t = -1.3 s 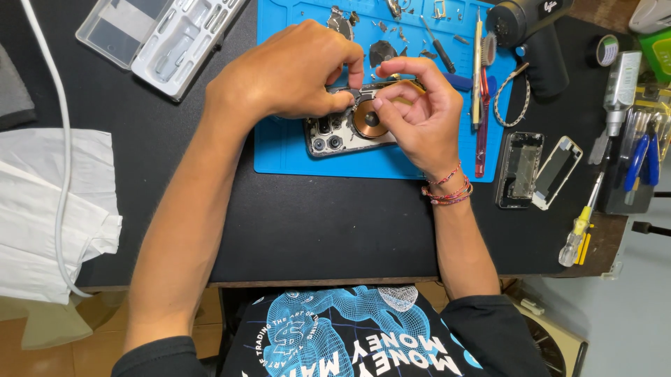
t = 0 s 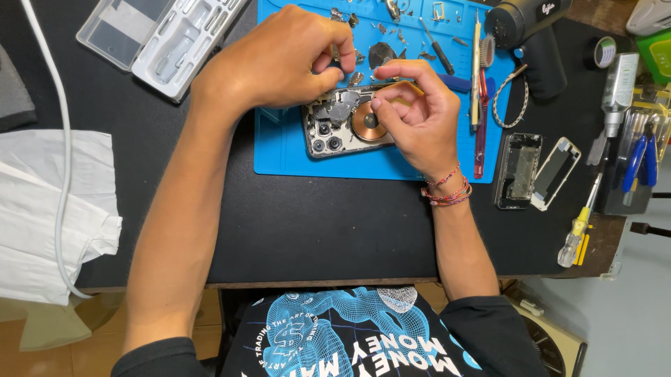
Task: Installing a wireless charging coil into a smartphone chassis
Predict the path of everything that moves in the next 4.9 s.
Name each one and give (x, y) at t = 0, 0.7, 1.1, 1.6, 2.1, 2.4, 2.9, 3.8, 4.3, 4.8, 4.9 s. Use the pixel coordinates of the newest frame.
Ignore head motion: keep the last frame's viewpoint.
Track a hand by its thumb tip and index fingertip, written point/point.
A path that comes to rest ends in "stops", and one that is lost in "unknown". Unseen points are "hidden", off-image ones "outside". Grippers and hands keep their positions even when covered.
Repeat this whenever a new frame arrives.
left hand: (327, 72)/(343, 75) (328, 84)/(338, 71) (343, 120)/(354, 95) (340, 119)/(353, 92) (341, 119)/(352, 95) (349, 120)/(353, 96) (351, 116)/(350, 96) (356, 95)/(347, 103) stops
right hand: (374, 99)/(382, 75) (375, 95)/(381, 75) (376, 95)/(382, 74) (376, 95)/(381, 75) (376, 93)/(380, 76) (378, 94)/(370, 91) (379, 94)/(362, 99) (377, 95)/(374, 82) stops

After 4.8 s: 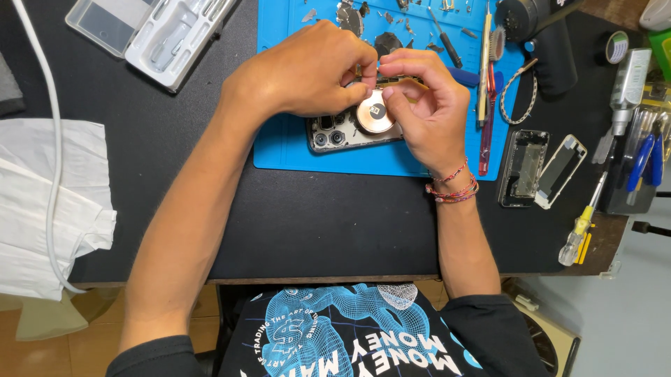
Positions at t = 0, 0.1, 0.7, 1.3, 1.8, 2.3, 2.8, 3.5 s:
copper wireless charging coil: (376, 111) (377, 111) (380, 113) (383, 102) (383, 96) (382, 92) stops
left hand: (363, 87)/(353, 95) (363, 88)/(353, 96) (365, 133)/(355, 81) (369, 124)/(367, 90) (366, 116)/(367, 95) (365, 107)/(366, 96) (361, 101)/(368, 99) (359, 96)/(368, 99)
right hand: (388, 85)/(384, 71) (390, 85)/(385, 71) (391, 81)/(384, 71) (402, 76)/(391, 71) (405, 81)/(391, 70) (403, 78)/(389, 83) stops

